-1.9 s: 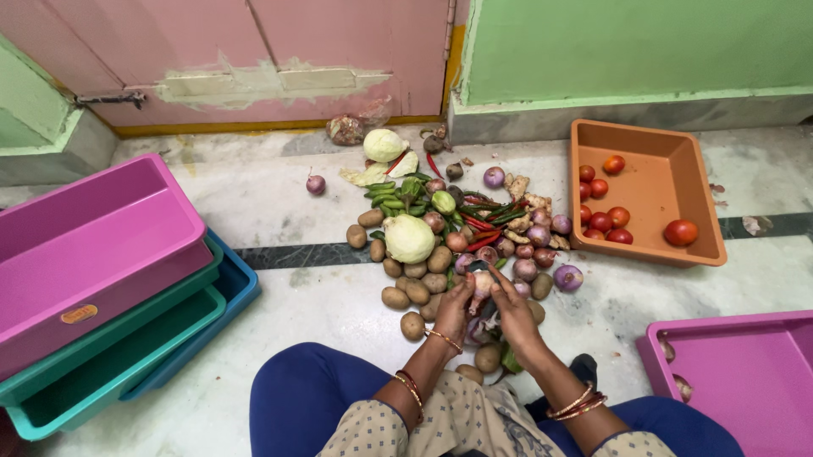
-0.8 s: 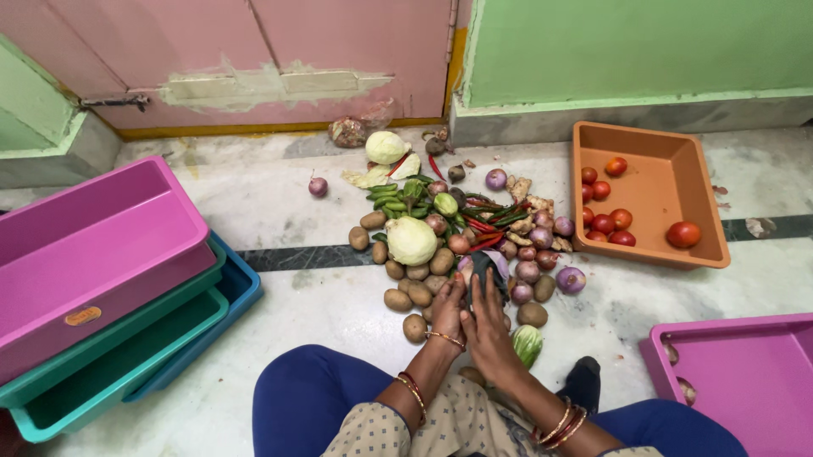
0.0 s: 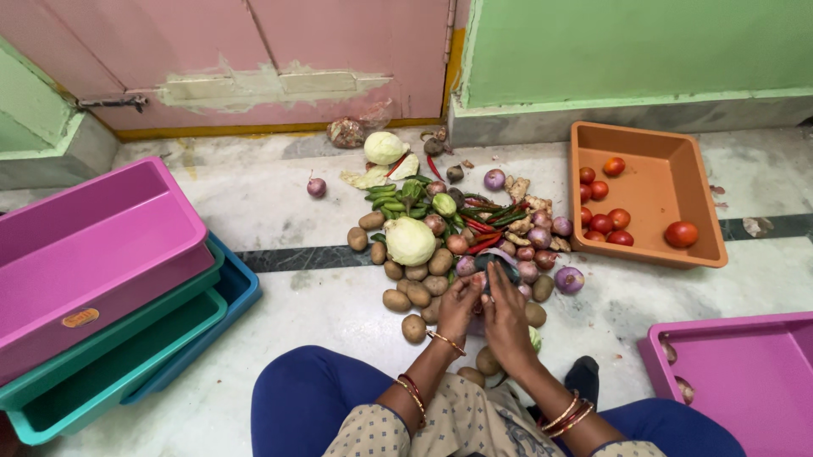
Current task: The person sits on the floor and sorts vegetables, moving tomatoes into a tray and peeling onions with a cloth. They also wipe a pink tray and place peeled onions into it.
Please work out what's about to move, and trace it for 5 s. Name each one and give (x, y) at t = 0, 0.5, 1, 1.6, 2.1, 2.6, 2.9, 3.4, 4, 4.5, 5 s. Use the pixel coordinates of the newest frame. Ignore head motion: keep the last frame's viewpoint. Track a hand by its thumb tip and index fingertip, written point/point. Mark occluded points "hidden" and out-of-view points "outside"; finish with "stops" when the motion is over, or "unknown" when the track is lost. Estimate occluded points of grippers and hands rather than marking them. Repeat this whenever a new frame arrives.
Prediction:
pale onion with stem: (480, 282) (484, 290) (486, 293) (484, 292) (478, 286) (475, 289) (460, 277) (502, 279) (711, 351) (696, 346) (716, 354)
patterned cloth: (493, 269) (491, 324) (498, 334) (497, 331) (494, 329) (496, 331) (490, 346) (499, 340) (524, 323) (513, 333) (500, 336)
left hand: (475, 279)/(482, 281) (469, 277)/(485, 287) (482, 285)/(497, 288) (468, 277)/(489, 281) (470, 273)/(486, 283) (459, 276)/(479, 289) (450, 271)/(453, 272) (491, 288)/(499, 278) (512, 349)/(508, 335) (506, 315)/(492, 317) (474, 284)/(470, 283)
right hand: (483, 297)/(491, 263) (482, 292)/(484, 276) (497, 281)/(497, 279) (489, 286)/(492, 273) (482, 295)/(486, 279) (487, 288)/(494, 282) (474, 322)/(483, 291) (494, 297)/(503, 267) (688, 331)/(700, 324) (689, 319)/(700, 309) (482, 328)/(488, 274)

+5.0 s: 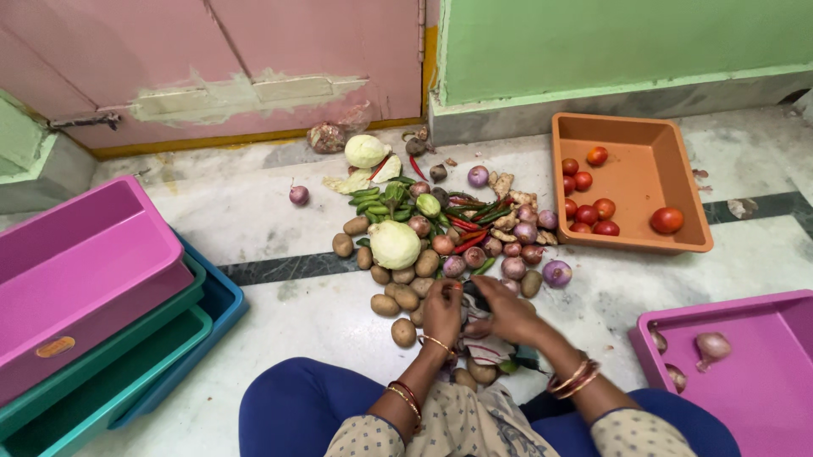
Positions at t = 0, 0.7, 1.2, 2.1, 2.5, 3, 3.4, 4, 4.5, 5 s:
small pinkish-purple onion: (509, 287) (509, 287) (495, 287) (471, 287) (467, 288) (465, 283) (466, 286) (469, 281) (462, 286) (462, 289)
patterned cloth: (486, 336) (495, 322) (488, 328) (474, 329) (466, 335) (463, 334) (464, 335) (468, 330) (466, 335) (468, 336)
left hand: (459, 286)/(455, 284) (462, 291)/(460, 286) (465, 294)/(462, 288) (467, 286)/(480, 282) (459, 283)/(471, 285) (451, 278)/(470, 279) (469, 287)/(468, 279) (459, 277)/(468, 279) (465, 283)/(465, 276) (462, 284)/(473, 277)
right hand: (468, 330)/(472, 275) (524, 299)/(509, 277) (500, 299)/(489, 281) (484, 291)/(477, 270) (478, 296)/(476, 271) (464, 304)/(468, 266) (470, 305)/(469, 266) (467, 300)/(470, 261) (486, 315)/(471, 268) (469, 308)/(467, 268)

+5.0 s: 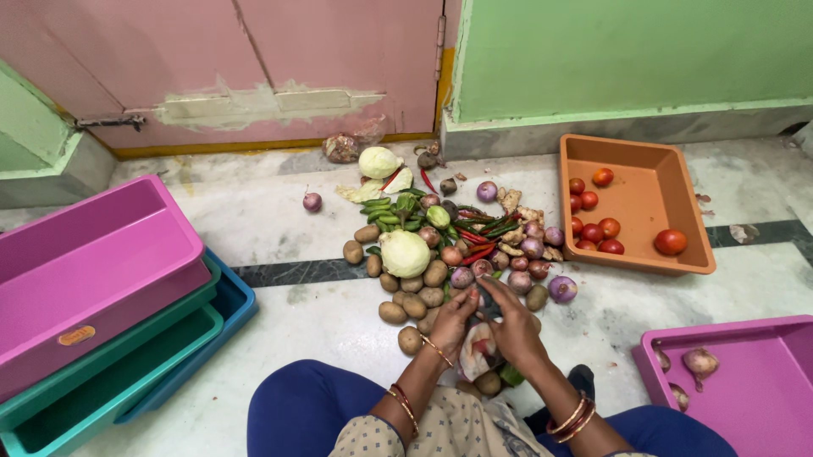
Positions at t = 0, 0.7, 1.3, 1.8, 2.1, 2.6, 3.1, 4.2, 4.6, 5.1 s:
small pinkish-purple onion: (475, 298) (480, 288) (482, 302) (451, 286) (485, 284) (743, 341) hidden (687, 360) stops
reddish onion: (520, 282) (520, 282) (520, 282) (520, 282) (520, 282) (520, 282) (520, 282) (525, 282) (506, 276) (474, 295)
patterned cloth: (480, 345) (484, 337) (487, 336) (481, 356) (511, 352) (511, 352) (511, 352) (513, 351) (502, 344) (515, 307)
left hand: (475, 294)/(485, 288) (469, 288)/(483, 285) (481, 302)/(488, 287) (448, 283)/(450, 273) (492, 293)/(491, 270) outside/(766, 316) (785, 365)/(767, 351) (532, 298)/(531, 266) (520, 287)/(502, 260) (486, 309)/(472, 285)
right hand: (481, 318)/(481, 278) (501, 320)/(495, 273) (499, 313)/(485, 283) (489, 343)/(487, 300) (538, 290)/(531, 269) (771, 316)/(731, 304) (750, 326)/(738, 320) (505, 364)/(498, 339) (511, 336)/(514, 325) (499, 303)/(511, 280)

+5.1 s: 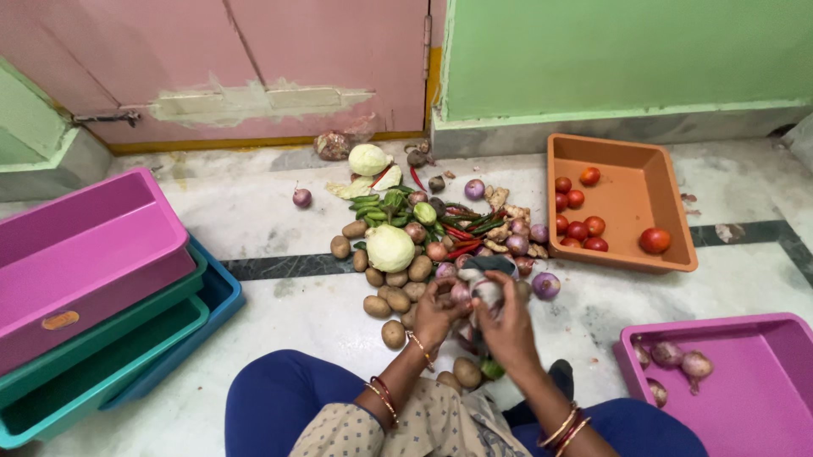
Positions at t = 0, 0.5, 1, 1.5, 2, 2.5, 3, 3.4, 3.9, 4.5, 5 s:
reddish onion: (460, 293) (488, 308) (468, 298) (478, 303) (483, 307) (483, 307) (482, 306) (484, 307) (468, 292) stops
patterned cloth: (483, 298) (472, 335) (463, 322) (461, 336) (464, 339) (465, 341) (466, 341) (470, 344) (457, 322) (460, 318) (464, 317)
left hand: (469, 307)/(456, 283) (491, 327)/(484, 298) (472, 304)/(465, 285) (465, 294)/(466, 289) (472, 298)/(484, 296) (475, 304)/(482, 298) (487, 317)/(477, 293) (476, 308)/(483, 295) (457, 295)/(461, 290) (461, 297)/(465, 284) (466, 297)/(474, 284)
right hand: (476, 298)/(489, 276) (501, 293)/(495, 294) (480, 295)/(477, 281) (489, 295)/(482, 281) (496, 292)/(480, 286) (498, 293)/(483, 288) (495, 294)/(483, 286) (502, 292)/(488, 287) (472, 305)/(483, 277) (477, 300)/(484, 271) (482, 296)/(482, 276)

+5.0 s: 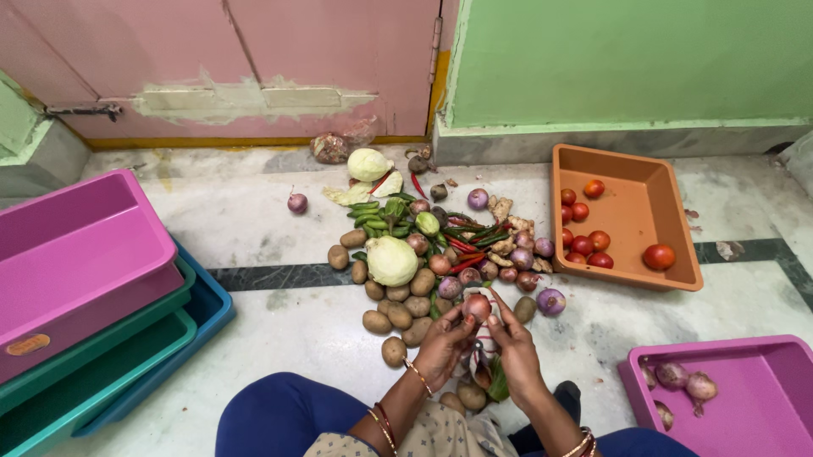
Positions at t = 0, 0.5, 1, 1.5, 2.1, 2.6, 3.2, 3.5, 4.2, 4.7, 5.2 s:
reddish onion: (478, 307) (468, 315) (474, 311) (482, 319) (483, 321) (478, 316) (499, 308) (632, 306) hidden hidden (693, 414)
patterned cloth: (481, 349) (475, 354) (474, 349) (479, 355) (482, 356) (485, 361) (500, 365) stops
left hand: (473, 317)/(481, 302) (475, 319)/(473, 302) (472, 318)/(468, 301) (476, 324)/(474, 306) (480, 322)/(481, 308) (463, 310)/(476, 305) (504, 316)/(503, 293) (703, 350)/(664, 289) (778, 396)/(758, 396) (761, 395)/(730, 389) (728, 376)/(709, 350)
right hand: (490, 317)/(489, 294) (481, 328)/(482, 300) (482, 320)/(484, 295) (500, 313)/(487, 305) (498, 314)/(491, 301) (501, 315)/(490, 307) (526, 306)/(512, 294) (671, 296)/(653, 295) (727, 382)/(703, 385) (716, 382)/(697, 386) (707, 354)/(696, 346)

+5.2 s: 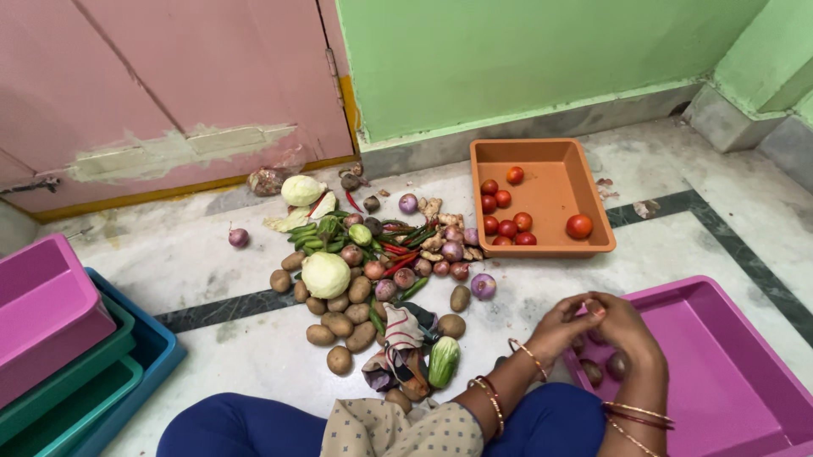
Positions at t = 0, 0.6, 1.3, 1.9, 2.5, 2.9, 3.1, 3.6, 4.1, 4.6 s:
bright purple onion: (483, 287) (488, 293) (489, 289) (408, 288) (383, 303) (399, 305) (409, 313) (407, 306) stops
patterned cloth: (399, 345) (399, 345) (413, 311) (401, 355) (371, 324) (343, 308) (347, 318) (366, 319) (356, 318) (343, 319)
left hand: (598, 314)/(591, 297) (479, 289)/(479, 275) (485, 292)/(496, 282) (420, 298)/(408, 271) (381, 306)/(365, 289) (388, 310)/(379, 289) (397, 312)/(393, 294) (391, 311)/(390, 294) (383, 302)/(395, 299) (383, 302)/(394, 298)
right hand: (590, 301)/(586, 297) (493, 297)/(493, 289) (443, 360)/(439, 343) (411, 369)/(394, 348) (403, 312)/(404, 300) (379, 310)/(384, 288) (386, 302)/(387, 287) (403, 296)/(397, 289) (404, 294)/(392, 286) (390, 298)/(385, 282)

